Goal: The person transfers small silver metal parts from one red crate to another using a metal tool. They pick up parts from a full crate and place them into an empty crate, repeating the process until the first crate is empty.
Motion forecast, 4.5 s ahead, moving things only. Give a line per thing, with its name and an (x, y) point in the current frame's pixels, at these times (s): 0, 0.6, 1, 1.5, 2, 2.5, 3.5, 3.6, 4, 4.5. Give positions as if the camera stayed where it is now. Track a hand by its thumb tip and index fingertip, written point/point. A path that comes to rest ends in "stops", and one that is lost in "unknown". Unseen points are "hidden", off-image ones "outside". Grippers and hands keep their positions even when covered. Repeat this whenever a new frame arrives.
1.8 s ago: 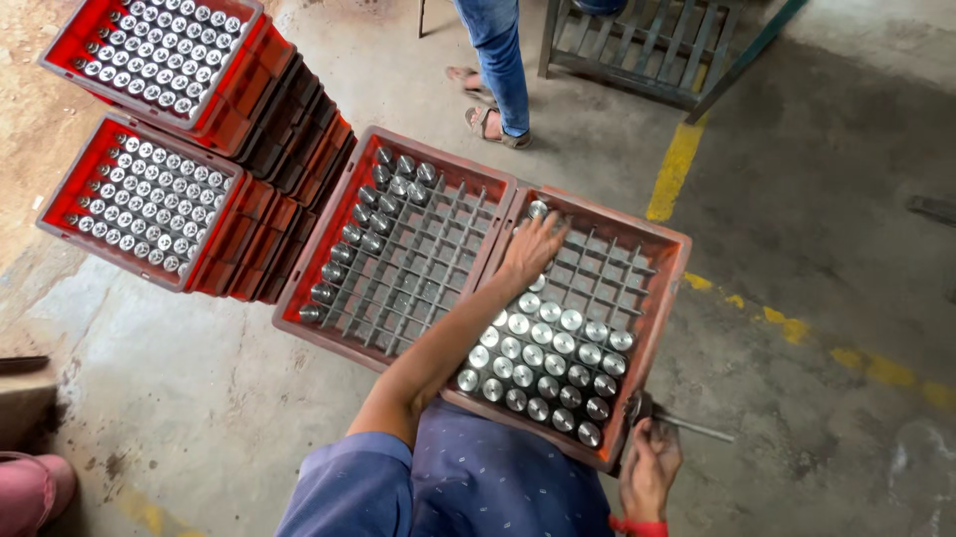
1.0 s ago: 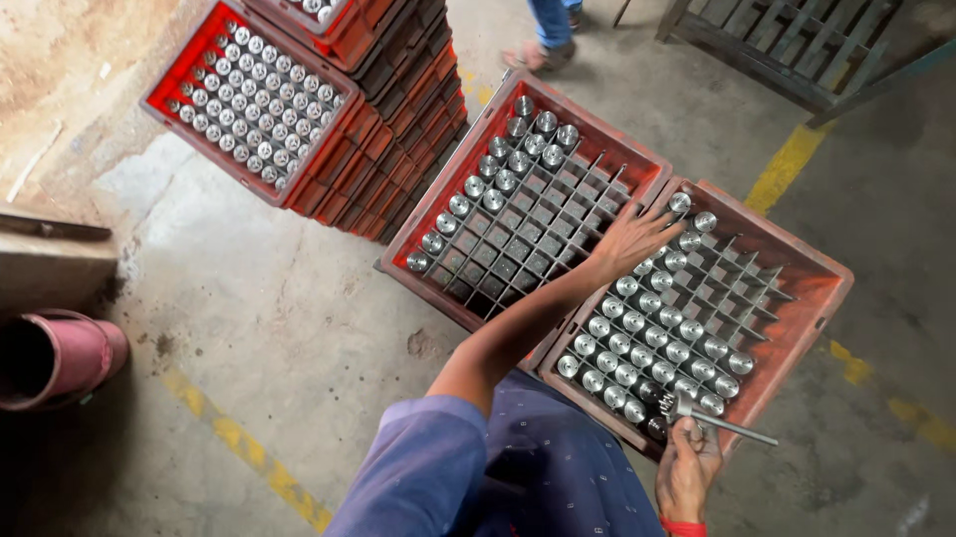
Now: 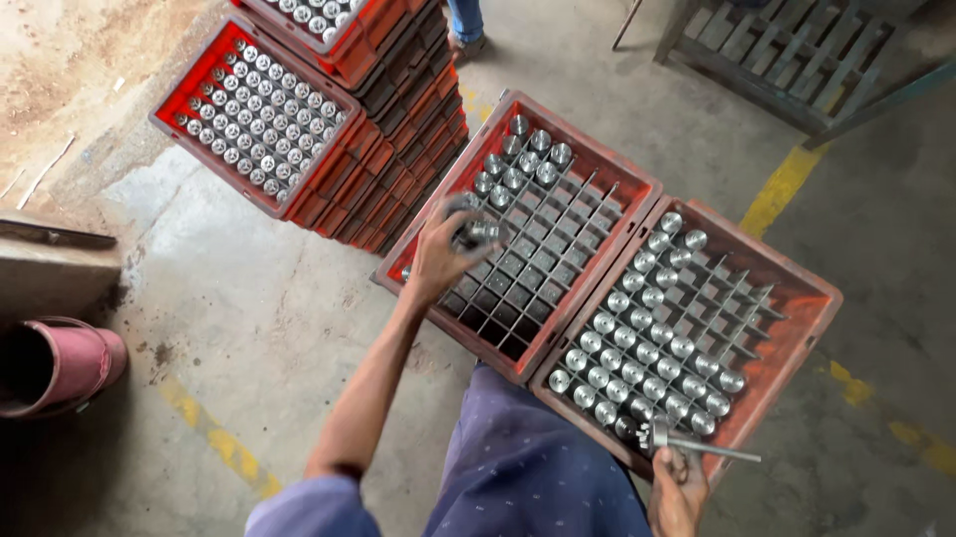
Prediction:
metal gauge tool with long rod: (675, 439) (670, 412) (677, 431) (759, 456) (729, 481) (646, 443) (728, 460) (750, 471) (707, 466) (679, 450)
silver metal cylinder: (478, 234) (624, 414) (641, 433) (666, 323) (671, 314) stops
silver metal cylinder: (424, 254) (424, 254) (424, 254) (424, 254) (417, 261) (410, 269) (635, 395) (664, 354) (630, 325) (694, 326)
left hand: (493, 251)/(479, 222) (623, 433)/(630, 400) (630, 449)/(636, 417) (644, 335)/(664, 311) (441, 282)/(445, 252) (426, 283)/(409, 255) (632, 420)/(633, 386) (650, 369)/(662, 337) (609, 334)/(633, 318) (410, 275)/(413, 272)
right hand: (662, 446)/(673, 431) (653, 427)/(666, 402) (663, 442)/(672, 418) (736, 464)/(754, 459) (757, 496)/(718, 450) (634, 454)/(642, 433) (704, 466)/(719, 452) (723, 471)/(738, 460) (705, 480)/(709, 475) (667, 468)/(678, 440)

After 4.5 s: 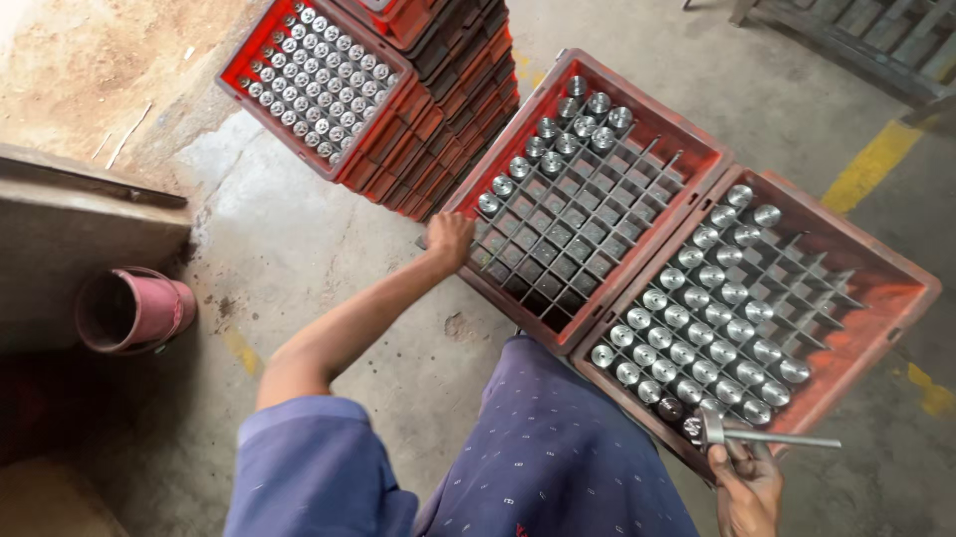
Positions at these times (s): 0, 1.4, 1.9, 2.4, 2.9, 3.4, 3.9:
metal gauge tool with long rod: (729, 433) (716, 431) (776, 447) (750, 435) (706, 411) (711, 397) (792, 459)
silver metal cylinder: (453, 242) (690, 427) (782, 327) stops
silver metal cylinder: (488, 203) (488, 203) (488, 203) (488, 203) (471, 194) (658, 391) (702, 392)
left hand: (460, 239)/(463, 236) (677, 453)/(679, 414) (743, 331)/(788, 326) (502, 224)/(498, 196) (485, 214)/(480, 190) (658, 410)/(663, 386) (693, 412)/(718, 375)
right hand: (715, 449)/(728, 422) (695, 450)/(716, 426) (752, 451)/(765, 441) (744, 446)/(747, 439) (690, 420)/(702, 401) (690, 412)/(705, 388) (762, 462)/(786, 445)

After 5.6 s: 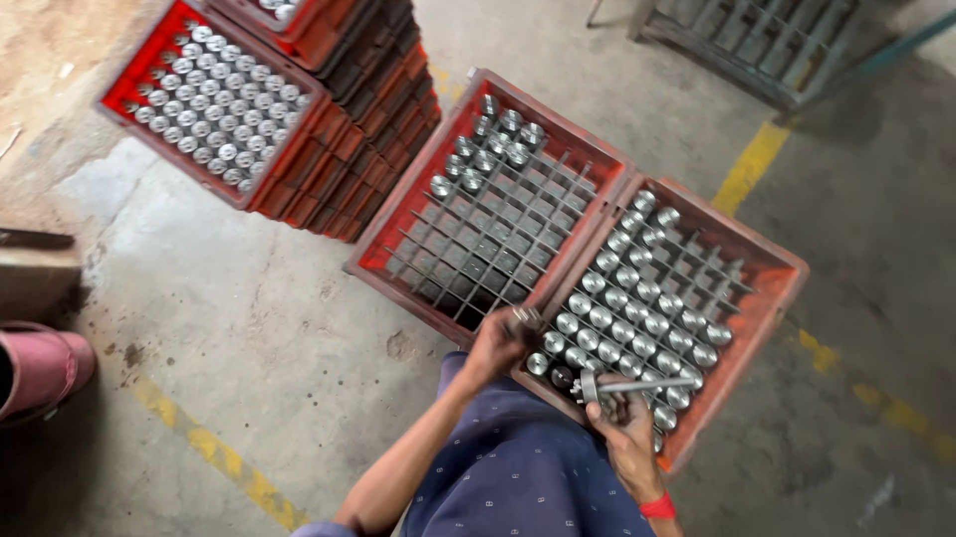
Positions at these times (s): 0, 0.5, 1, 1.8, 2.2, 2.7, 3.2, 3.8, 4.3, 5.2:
metal gauge tool with long rod: (605, 388) (643, 432) (739, 434) (679, 441) (637, 414) (621, 384) (640, 418) (695, 439) (687, 436) (620, 381)
silver metal cylinder: (521, 321) (599, 428) (620, 310) (662, 269) stops
silver metal cylinder: (441, 186) (441, 186) (441, 186) (441, 186) (440, 191) (546, 354) (598, 417) (677, 281) stops
silver metal cylinder: (471, 179) (471, 179) (471, 179) (471, 179) (471, 179) (471, 179) (471, 179) (471, 179) (471, 179) (554, 366)
left hand: (536, 340)/(545, 319) (595, 451)/(606, 413) (624, 326)/(620, 289) (445, 226)/(429, 180) (454, 202)/(440, 179) (558, 367)/(558, 351) (595, 440)/(606, 397) (673, 291)/(694, 275) (479, 201)/(464, 164) (558, 385)/(561, 358)
right hand: (590, 407)/(601, 381) (616, 453)/(637, 420) (711, 441)/(737, 424) (664, 451)/(680, 421) (617, 428)/(633, 405) (600, 402)/(613, 379) (619, 441)/(636, 416) (670, 445)/(688, 429) (666, 440)/(682, 418) (598, 399)/(615, 368)

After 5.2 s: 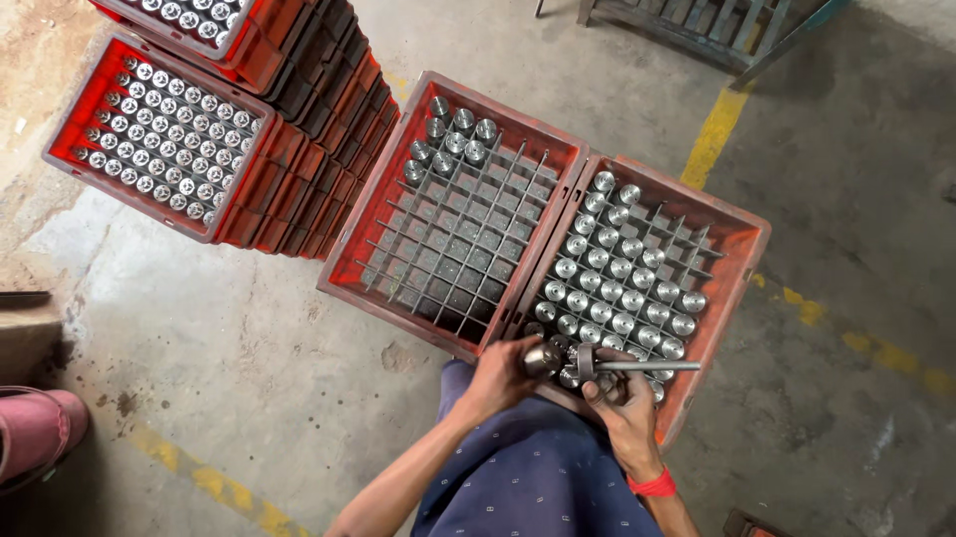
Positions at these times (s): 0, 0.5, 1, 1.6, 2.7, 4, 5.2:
metal gauge tool with long rod: (603, 364) (624, 386) (687, 401) (685, 402) (614, 390) (675, 416) (604, 373)
silver metal cylinder: (539, 358) (579, 388) (672, 265) stops
silver metal cylinder: (414, 172) (414, 172) (414, 172) (415, 170) (574, 386) (702, 278) (702, 278)
silver metal cylinder: (444, 163) (444, 163) (444, 163) (444, 163) (444, 163) (444, 163) (545, 365)
left hand: (545, 376)/(545, 349) (579, 409)/(588, 370) (664, 277)/(691, 245) (433, 185)/(403, 139) (570, 397)/(575, 370) (551, 248)/(555, 240) (553, 385)/(555, 360)
right hand: (584, 384)/(598, 351) (611, 409)/(621, 380) (664, 409)/(678, 389) (714, 421)/(691, 369) (591, 409)/(606, 366) (653, 422)/(668, 392) (584, 393)/(594, 355)

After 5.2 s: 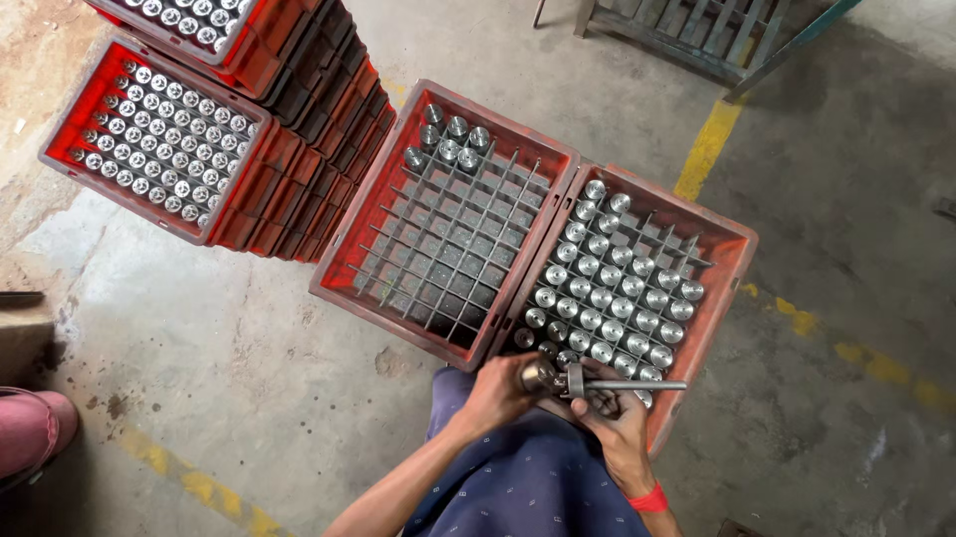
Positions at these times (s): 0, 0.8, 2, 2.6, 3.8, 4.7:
metal gauge tool with long rod: (593, 383) (622, 427) (632, 409) (598, 385) (676, 412) (647, 421)
silver metal cylinder: (535, 374) (584, 419) (630, 232) stops
silver metal cylinder: (415, 158) (415, 158) (415, 158) (450, 239) (591, 376) (640, 211)
left hand: (543, 394)/(545, 370) (576, 437)/(595, 406) (419, 183)/(401, 137) (490, 254)/(484, 257) (591, 389)/(600, 357) (478, 175)/(464, 138)
right hand: (573, 403)/(584, 365) (601, 448)/(612, 404) (610, 417)/(631, 389) (576, 396)/(593, 366) (648, 427)/(675, 385) (622, 429)/(647, 399)

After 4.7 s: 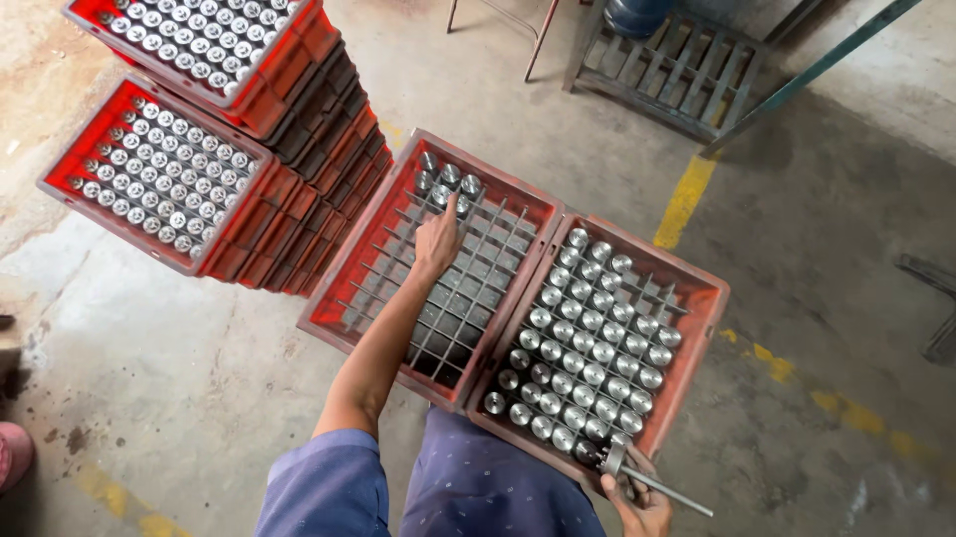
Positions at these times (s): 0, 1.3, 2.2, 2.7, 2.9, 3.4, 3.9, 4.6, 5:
metal gauge tool with long rod: (629, 470) (575, 447) (623, 463) (603, 454) (603, 459) (581, 413) (594, 453) (642, 471) (629, 469)
silver metal cylinder: (460, 204) (542, 446) (612, 281) (633, 292) stops
silver metal cylinder: (441, 194) (441, 194) (441, 194) (441, 194) (443, 199) (516, 397) (554, 453) (641, 269) (641, 269)
left hand: (468, 221)/(457, 186) (544, 463)/(551, 419) (600, 280)/(621, 261) (448, 214)/(444, 182) (453, 211)/(440, 187) (526, 417)/(528, 395) (552, 475)/(561, 432) (606, 266)/(620, 243) (430, 204)/(413, 164)
right hand: (604, 478)/(629, 446) (556, 470)/(565, 425) (597, 472)/(627, 437) (582, 461)/(599, 439) (584, 466)/(599, 443) (563, 429)/(573, 398) (576, 476)/(586, 433) (622, 476)/(632, 454) (608, 470)/(618, 450)

